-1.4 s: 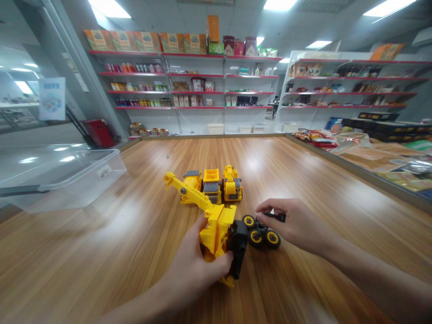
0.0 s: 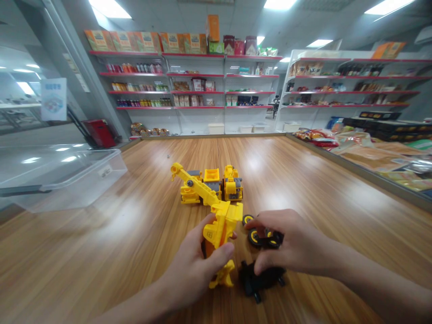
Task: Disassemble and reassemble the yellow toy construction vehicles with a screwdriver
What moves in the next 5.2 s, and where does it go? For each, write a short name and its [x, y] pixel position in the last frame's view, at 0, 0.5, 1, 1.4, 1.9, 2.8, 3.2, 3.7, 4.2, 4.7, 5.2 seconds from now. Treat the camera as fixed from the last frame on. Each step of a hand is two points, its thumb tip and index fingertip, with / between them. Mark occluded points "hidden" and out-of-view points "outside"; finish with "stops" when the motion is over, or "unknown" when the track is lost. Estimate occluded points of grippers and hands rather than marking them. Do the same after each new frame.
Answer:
black screwdriver: [271, 240] [280, 219] [275, 212] [271, 208] [268, 203] [265, 207] [268, 208] [261, 225] [256, 227] [256, 230] [260, 250]
black toy chassis: [261, 275] [260, 224] [256, 204] [254, 205] [255, 205] [253, 210] stops
yellow toy crane arm: [193, 184] [187, 186] [186, 186] [183, 186] [185, 186] [186, 186] [191, 191] [207, 179] [229, 183] [239, 202] [239, 202]
yellow toy crane base: [223, 223] [216, 222] [217, 223] [215, 222] [215, 222] [216, 222] [219, 222] [222, 219] [220, 214] stops
yellow toy cab frame: [221, 271] [218, 268] [219, 268] [218, 266] [217, 266] [218, 266] [218, 269] [214, 262] [207, 248] [202, 241] [212, 239]
left hand: [233, 240]/[231, 226] [228, 238]/[231, 231] [228, 240]/[231, 232] [229, 237]/[229, 230] [227, 236]/[229, 229] [227, 236]/[229, 229] [227, 235]/[226, 221] [232, 229]/[229, 223] [224, 220]/[217, 216] [206, 207]/[200, 205] [187, 199]/[215, 207]
right hand: [253, 274]/[247, 236] [263, 236]/[261, 225] [255, 206]/[254, 202] [265, 218]/[249, 220] [267, 204]/[254, 198] [259, 208]/[251, 206] [255, 207]/[253, 208] [246, 228]/[240, 209] [244, 227]/[234, 213] [244, 229]/[233, 224] [251, 252]/[233, 238]

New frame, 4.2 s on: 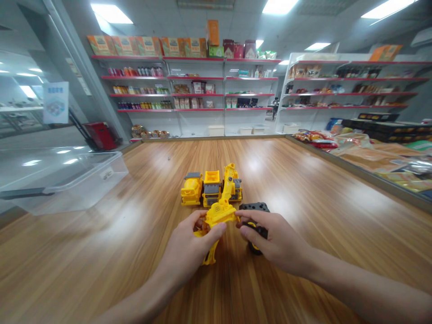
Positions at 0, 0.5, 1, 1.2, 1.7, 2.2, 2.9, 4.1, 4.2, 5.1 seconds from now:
black screwdriver: [257, 229] [256, 231] [260, 251] [264, 238] [266, 242] [267, 241] [269, 248] [266, 240] stops
yellow toy crane arm: [229, 184] [239, 204] stops
yellow toy cab frame: [208, 249] [203, 242] [213, 240] [218, 235] [225, 234] [228, 234] [233, 247] [231, 240] stops
gray toy cab roof: hidden hidden [193, 241] [200, 238] [215, 247] [229, 251] [235, 266] [234, 258] stops
dark gray toy seat insert: hidden hidden [219, 255] [225, 240] [237, 235] hidden hidden hidden hidden hidden
small gray plastic screw: hidden hidden [221, 257] [228, 241] [239, 235] [245, 234] hidden hidden [246, 237] [246, 238]
left hand: [225, 221]/[217, 218] [207, 208]/[201, 207] [188, 201]/[216, 209] [196, 205]/[224, 213] [215, 225]/[223, 225] [229, 243]/[220, 230] [238, 262]/[235, 234] [235, 254]/[232, 229] stops
right hand: [245, 229]/[235, 215] [244, 230]/[233, 226] [251, 253]/[233, 239] [257, 248]/[246, 234] [253, 241]/[260, 261] [254, 241]/[261, 254] [255, 251]/[267, 266] [256, 245]/[258, 251] [256, 245]/[255, 248] [252, 242]/[254, 249]

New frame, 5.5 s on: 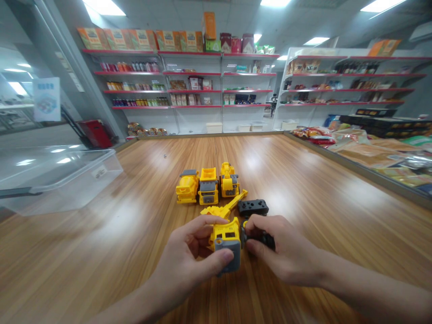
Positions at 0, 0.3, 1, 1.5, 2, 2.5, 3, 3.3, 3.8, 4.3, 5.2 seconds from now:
black screwdriver: [263, 238] [262, 237] [264, 234] [278, 215] [273, 223] [274, 222] [273, 222] [267, 227] [284, 211] [284, 221] [266, 244]
yellow toy cab frame: [226, 237] [228, 240] [226, 236] [224, 232] [224, 232] [224, 232] [224, 232] [224, 232] [225, 233] [234, 248] [237, 264]
gray toy cab roof: [229, 255] [231, 259] [228, 254] [227, 250] [227, 251] [227, 252] [226, 251] [227, 252] [227, 252] [234, 269] [244, 256]
small gray plastic screw: [243, 234] [244, 233] [247, 231] [263, 215] [259, 223] [261, 225] [257, 226] [250, 231] [274, 215] [273, 225] hidden
left hand: [229, 253]/[227, 227] [232, 259]/[229, 229] [228, 253]/[226, 226] [228, 247]/[224, 223] [227, 246]/[224, 222] [228, 247]/[224, 223] [229, 248]/[225, 222] [229, 248]/[224, 223] [229, 248]/[225, 222] [237, 265]/[237, 236] [245, 286]/[247, 243]
right hand: [250, 243]/[253, 246] [244, 238]/[259, 253] [247, 242]/[251, 246] [267, 223]/[269, 222] [266, 232]/[258, 225] [271, 228]/[263, 224] [268, 227]/[259, 223] [263, 231]/[254, 231] [281, 212]/[282, 216] [283, 223]/[280, 228] [256, 254]/[250, 263]

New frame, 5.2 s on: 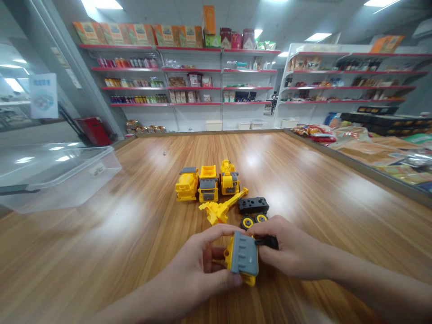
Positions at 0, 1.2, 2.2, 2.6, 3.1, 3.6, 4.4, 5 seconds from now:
black screwdriver: [266, 241] [268, 244] [271, 242] [273, 236] [281, 215] [278, 216] [271, 246] [270, 242]
yellow toy cab frame: [238, 262] [240, 272] [239, 262] [248, 247] [260, 217] [257, 220] stops
gray toy cab roof: [244, 254] [247, 255] [257, 219] hidden hidden hidden hidden hidden
dark gray toy seat insert: hidden [235, 298] [237, 285] [243, 276] [238, 267] [237, 269] [241, 253] [239, 249]
left hand: [245, 284]/[247, 240] [249, 284]/[248, 261] [245, 259]/[242, 253] [245, 276]/[239, 240] [245, 290]/[242, 253] [242, 300]/[249, 257] [238, 249]/[243, 258] [237, 247]/[240, 246]
right hand: [257, 252]/[250, 260] [252, 270]/[249, 257] [256, 276]/[245, 240] [254, 252]/[251, 238] [265, 224]/[260, 208] [264, 225]/[258, 206] [256, 256]/[246, 247] [254, 249]/[250, 243]

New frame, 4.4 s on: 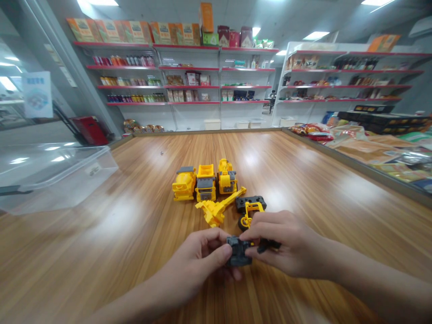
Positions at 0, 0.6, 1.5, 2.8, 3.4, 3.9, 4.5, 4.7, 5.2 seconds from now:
black screwdriver: [267, 244] [266, 240] [287, 201] [274, 214] [276, 227] [280, 220] [288, 224] [291, 229] [326, 194]
yellow toy crane arm: [232, 198] [232, 198] [232, 198] [235, 183] [271, 210] [273, 209] [281, 209] [284, 212] [327, 170]
yellow toy crane base: [212, 212] [212, 212] [212, 213] [216, 223] [230, 255] [234, 266] [240, 269] [238, 273] [232, 290]
dark gray toy seat insert: [238, 252] [236, 248] [279, 215] hidden hidden hidden hidden hidden [277, 219]
left hand: [235, 248]/[240, 257] [234, 246]/[237, 245] [207, 221]/[200, 206] [204, 219]/[212, 210] [234, 263]/[239, 247] [236, 278]/[245, 261] [241, 287]/[251, 251] [241, 290]/[249, 268] [227, 318]/[226, 307]
right hand: [253, 254]/[243, 246] [251, 248]/[247, 242] [285, 206]/[290, 213] [259, 219]/[254, 216] [251, 230]/[248, 233] [259, 226]/[258, 239] [265, 225]/[275, 246] [265, 227]/[273, 245] [310, 178]/[305, 192]

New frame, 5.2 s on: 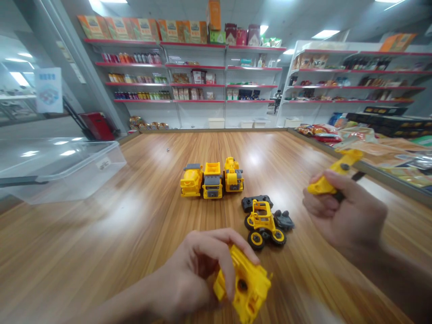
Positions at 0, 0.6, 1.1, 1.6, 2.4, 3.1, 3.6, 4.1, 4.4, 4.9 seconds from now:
black screwdriver: [339, 195] [282, 233] [266, 265] [269, 252] [266, 257] [264, 263] [273, 258] [280, 238] [272, 232] [279, 234]
yellow toy crane arm: [338, 171] [264, 217] [237, 245] [240, 263] [239, 266] [235, 268] [246, 253] [251, 237] [250, 236] [255, 244]
yellow toy crane base: [243, 284] [217, 218] stops
left hand: [238, 311]/[238, 300] [217, 223]/[218, 208] [241, 251]/[245, 248] [248, 264]/[250, 263] [244, 249]/[238, 271] [246, 246]/[237, 277] [255, 243]/[250, 266] [256, 222]/[259, 240] [251, 221]/[260, 232] [256, 227]/[261, 242]
right hand: [322, 179]/[317, 192] [259, 232]/[270, 250] [246, 284]/[265, 288] [258, 254]/[265, 268] [255, 259]/[270, 272] [254, 267]/[258, 278] [262, 254]/[268, 274] [266, 236]/[274, 249] [266, 236]/[265, 239] [272, 236]/[272, 244]

